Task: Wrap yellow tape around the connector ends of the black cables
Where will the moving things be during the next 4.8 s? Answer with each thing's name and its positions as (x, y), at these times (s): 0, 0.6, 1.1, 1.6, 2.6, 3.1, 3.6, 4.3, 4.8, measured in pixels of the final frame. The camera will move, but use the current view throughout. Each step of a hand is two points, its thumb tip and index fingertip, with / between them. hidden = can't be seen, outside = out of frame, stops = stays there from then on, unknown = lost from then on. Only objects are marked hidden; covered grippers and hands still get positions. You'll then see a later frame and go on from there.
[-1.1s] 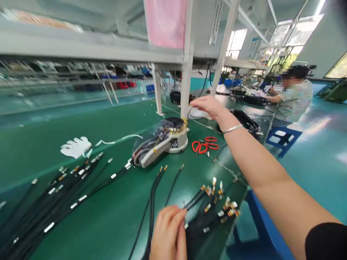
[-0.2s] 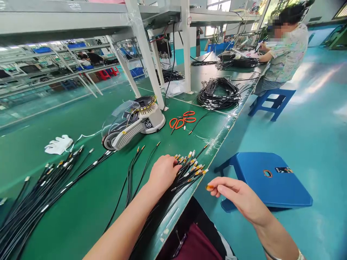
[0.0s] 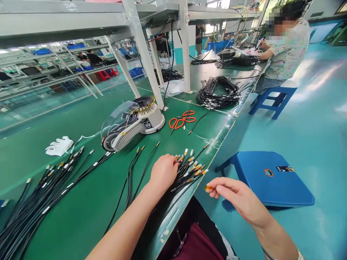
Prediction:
yellow tape strip: (208, 189) (148, 154) (146, 173) (145, 174) (144, 174) (146, 174) (145, 174) stops
black cable with connector: (163, 189) (145, 192) (141, 194) (144, 193) (142, 194) stops
left hand: (177, 164)/(178, 167) (149, 176)/(145, 171) (144, 177)/(146, 170) (143, 179)/(145, 178) (143, 180)/(145, 175) (142, 180)/(144, 177) (142, 180)/(144, 177) (141, 179)/(142, 173) (145, 176)/(145, 175)
right hand: (214, 186)/(206, 188) (145, 170)/(151, 153) (156, 186)/(151, 173) (152, 186)/(147, 174) (152, 184)/(146, 174) (153, 185)/(146, 175) (154, 183)/(146, 173) (152, 181)/(146, 172) (156, 176)/(152, 167)

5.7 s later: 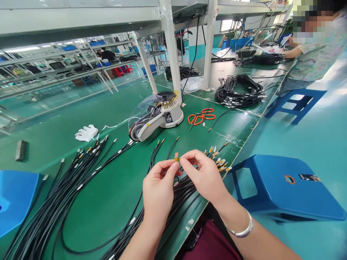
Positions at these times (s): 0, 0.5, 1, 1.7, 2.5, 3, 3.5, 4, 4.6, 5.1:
yellow tape strip: (177, 160) (177, 159) (177, 159) (177, 159) (175, 160) (179, 169) (199, 164) stops
black cable with connector: (175, 179) (174, 178) (175, 178) (175, 178) (170, 181) (170, 189) (186, 179) (188, 178) (184, 177) (185, 176)
left hand: (179, 163)/(178, 164) (178, 162)/(179, 163) (178, 163)/(180, 164) (180, 164)/(181, 168) (176, 163)/(179, 173) (182, 171)/(183, 181) (196, 169)/(201, 169) (200, 167)/(203, 161) (198, 165)/(202, 165) (200, 164)/(199, 166)
right hand: (181, 160)/(181, 164) (179, 157)/(179, 161) (179, 159)/(178, 161) (179, 160)/(178, 162) (177, 162)/(178, 163) (179, 170)/(178, 166) (201, 161)/(203, 164) (203, 157)/(207, 164) (202, 159)/(205, 165) (200, 160)/(204, 165)

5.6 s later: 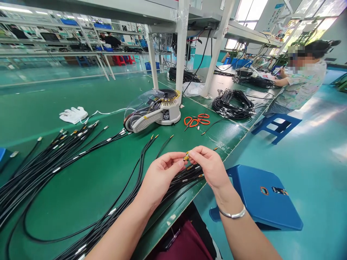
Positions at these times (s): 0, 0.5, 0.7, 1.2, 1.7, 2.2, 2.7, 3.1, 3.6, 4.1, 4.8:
yellow tape strip: (187, 157) (183, 156) (184, 156) (183, 155) (184, 155) (185, 156) (183, 153) (179, 154) (184, 156) (181, 159) (177, 154)
black cable with connector: (173, 166) (171, 166) (171, 166) (170, 166) (172, 171) (172, 172) (170, 169) (166, 170) (169, 169) (166, 170) (165, 170)
left hand: (187, 162)/(187, 157) (185, 160)/(182, 158) (185, 161)/(183, 161) (185, 160)/(182, 160) (185, 163)/(180, 161) (183, 163)/(187, 156) (181, 162)/(179, 153) (180, 159)/(183, 156) (183, 161)/(185, 159) (179, 157)/(179, 162) (178, 159)/(182, 157)
right hand: (189, 152)/(191, 158) (186, 157)/(185, 155) (184, 158)/(185, 155) (193, 149)/(186, 153) (182, 157)/(185, 159) (187, 151)/(189, 156) (185, 149)/(187, 155) (182, 150)/(182, 155) (186, 151)/(186, 155) (183, 154)/(184, 159) (179, 149)/(182, 154)

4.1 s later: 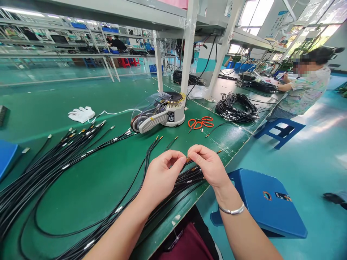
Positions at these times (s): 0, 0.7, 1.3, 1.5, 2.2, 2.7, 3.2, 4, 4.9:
yellow tape strip: (188, 159) (184, 154) (190, 157) (188, 155) (182, 153) (186, 156) (185, 156) (185, 159) (178, 154)
black cable with connector: (173, 169) (172, 169) (176, 170) (175, 169) (176, 172) (177, 172) (173, 167) (173, 172) (166, 167)
left hand: (186, 157)/(186, 162) (185, 159)/(189, 158) (188, 162)/(190, 164) (187, 160)/(186, 158) (185, 157)/(186, 155) (188, 160)/(185, 160) (181, 161)/(185, 159) (182, 163)/(183, 165) (176, 158)/(180, 158)
right hand: (190, 154)/(191, 159) (186, 149)/(189, 155) (192, 153)/(190, 152) (193, 153)/(189, 150) (188, 155)/(183, 155) (189, 154)/(189, 154) (186, 151)/(189, 154) (184, 154)/(187, 156) (185, 147)/(184, 150)

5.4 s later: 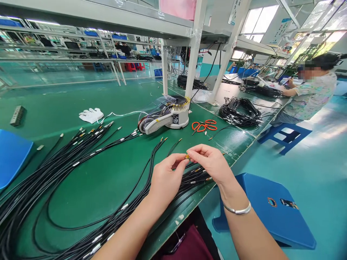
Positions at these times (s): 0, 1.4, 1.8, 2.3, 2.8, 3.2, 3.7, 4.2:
small bunch of black cables: hidden (184, 170) (183, 169) (174, 160) (171, 159) stops
left hand: (186, 160)/(188, 156) (184, 174)/(183, 171) (182, 173)/(182, 169) (175, 164)/(171, 165) (173, 162)/(169, 165) (174, 163)/(167, 159) stops
right hand: (188, 152)/(187, 153) (223, 183)/(216, 184) (223, 163)/(216, 162) (224, 163)/(219, 161) (222, 160)/(216, 159) (222, 161)/(216, 160) (217, 149)/(212, 147) (218, 150)/(215, 152)

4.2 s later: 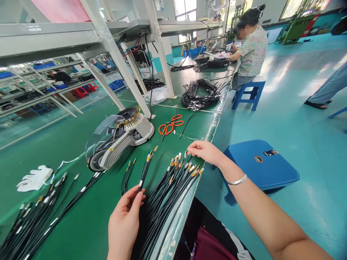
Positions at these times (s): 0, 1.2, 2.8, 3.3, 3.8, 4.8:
black cable with connector: (179, 175) (184, 185) hidden hidden hidden hidden
left hand: (142, 192)/(139, 187) (198, 172)/(198, 174) unknown
right hand: (188, 150)/(187, 153) (194, 163)/(195, 166) unknown

